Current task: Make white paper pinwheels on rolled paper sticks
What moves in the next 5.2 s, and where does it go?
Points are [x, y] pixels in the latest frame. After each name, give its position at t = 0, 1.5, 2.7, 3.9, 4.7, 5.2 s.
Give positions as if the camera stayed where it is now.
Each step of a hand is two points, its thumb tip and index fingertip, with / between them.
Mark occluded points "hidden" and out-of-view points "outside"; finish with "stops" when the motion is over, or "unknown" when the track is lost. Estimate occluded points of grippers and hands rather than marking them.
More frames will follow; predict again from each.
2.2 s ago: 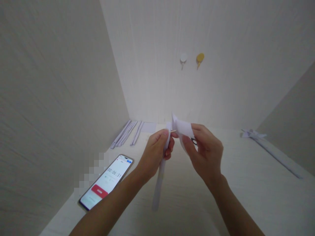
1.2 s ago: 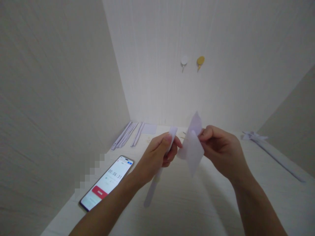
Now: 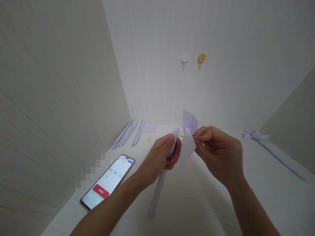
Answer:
white paper pinwheel on a rolled stick: [179, 143] [174, 142] [176, 143] [165, 141] [164, 146] [169, 146]
left hand: [176, 135]/[179, 151] [178, 136]/[177, 151] [177, 134]/[179, 147] [167, 133]/[169, 135] [163, 138]/[162, 140] [168, 137]/[170, 140]
right hand: [192, 141]/[199, 147] [186, 144]/[191, 151] [179, 141]/[187, 146] [185, 140]/[185, 140] [172, 170]/[174, 169] [175, 168]/[178, 168]

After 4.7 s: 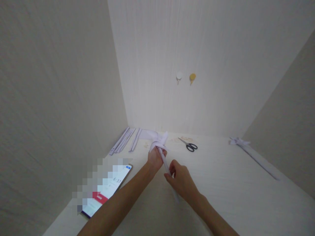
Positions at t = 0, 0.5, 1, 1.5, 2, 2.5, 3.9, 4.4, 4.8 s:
white paper pinwheel on a rolled stick: [161, 151] [165, 151] [173, 146] [179, 146] [180, 160] [178, 163] [179, 165] [180, 168] [180, 167]
left hand: [160, 144]/[159, 145] [164, 143]/[166, 146] [174, 144]/[174, 143] [171, 146]/[178, 141] [170, 159]/[181, 148] [170, 162]/[178, 151] [167, 160]/[174, 150] [169, 167]/[180, 157] [171, 165]/[182, 157]
right hand: [168, 173]/[170, 172] [170, 171]/[174, 171] [177, 140]/[178, 139] [185, 146]/[186, 147] [191, 161]/[186, 164] [195, 169]/[186, 167] unknown

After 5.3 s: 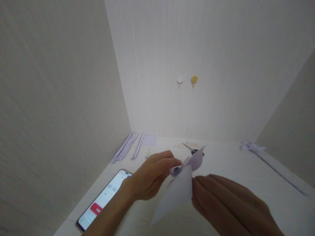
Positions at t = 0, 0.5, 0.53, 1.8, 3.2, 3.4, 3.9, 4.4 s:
white paper pinwheel on a rolled stick: [181, 178] [179, 180] [179, 180] [187, 162] [185, 163] [184, 163] [187, 174] [182, 184]
left hand: [170, 173]/[185, 168] [170, 173]/[183, 164] [170, 174]/[183, 163] [178, 162]/[184, 146] [178, 160]/[180, 172] [177, 160]/[176, 175] [174, 170]/[186, 156] [170, 180]/[179, 170]
right hand: [209, 197]/[191, 197] [194, 195]/[187, 186] [193, 195]/[186, 187] [193, 158]/[190, 166] [191, 163]/[190, 174] [190, 163]/[190, 173] [195, 169]/[187, 172] [195, 184]/[185, 183]

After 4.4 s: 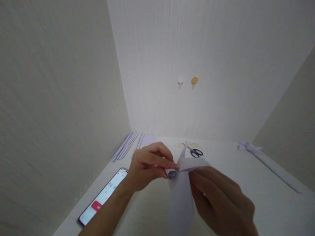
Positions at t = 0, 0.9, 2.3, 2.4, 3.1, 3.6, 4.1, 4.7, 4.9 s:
white paper pinwheel on a rolled stick: [181, 180] [187, 167] [163, 148] [160, 146] [169, 137] [176, 142] [232, 151] [244, 156] [245, 156]
left hand: [169, 175]/[178, 166] [172, 165]/[184, 152] [166, 144]/[166, 144] [162, 141]/[163, 141] [171, 152]/[175, 152] [170, 158]/[173, 154] [173, 161]/[175, 159] stops
right hand: [192, 179]/[183, 178] [195, 165]/[190, 168] [173, 162]/[177, 167] [166, 170]/[171, 174] [170, 164]/[177, 167] [181, 163]/[183, 163] [244, 167]/[247, 170] [250, 165]/[253, 166] [252, 165]/[255, 167]

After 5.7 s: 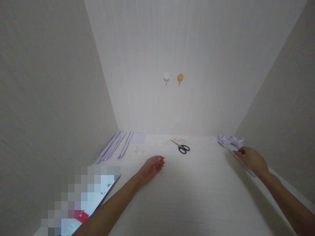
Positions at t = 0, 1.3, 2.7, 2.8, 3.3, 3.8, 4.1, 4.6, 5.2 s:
left hand: [161, 159]/[163, 159] [160, 151]/[159, 150] unknown
right hand: [234, 151]/[238, 155] [174, 165]/[175, 169] stops

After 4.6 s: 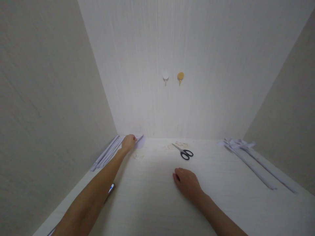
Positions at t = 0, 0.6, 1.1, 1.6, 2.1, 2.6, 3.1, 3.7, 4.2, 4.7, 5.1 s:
white paper square: [138, 140] [139, 140] [139, 140] [139, 141] [138, 141] [133, 130] [176, 192] [165, 215] [177, 215] [182, 207] [184, 206]
left hand: [136, 140]/[135, 141] [137, 141]/[136, 142] [138, 141]/[135, 142] [138, 142]/[134, 142] [136, 139]/[133, 143] [134, 123]/[132, 127] [171, 204]/[169, 200] outside/[161, 232] [158, 231]/[168, 214] outside/[175, 213] outside/[180, 223]
right hand: [176, 173]/[176, 178] [176, 174]/[176, 178] [176, 174]/[176, 178] [176, 173]/[176, 178] [175, 173]/[176, 178] [175, 174]/[176, 179] [184, 182]/[182, 171] [185, 219]/[181, 221] [196, 209]/[191, 211] [194, 198]/[195, 186] [197, 195]/[193, 191]

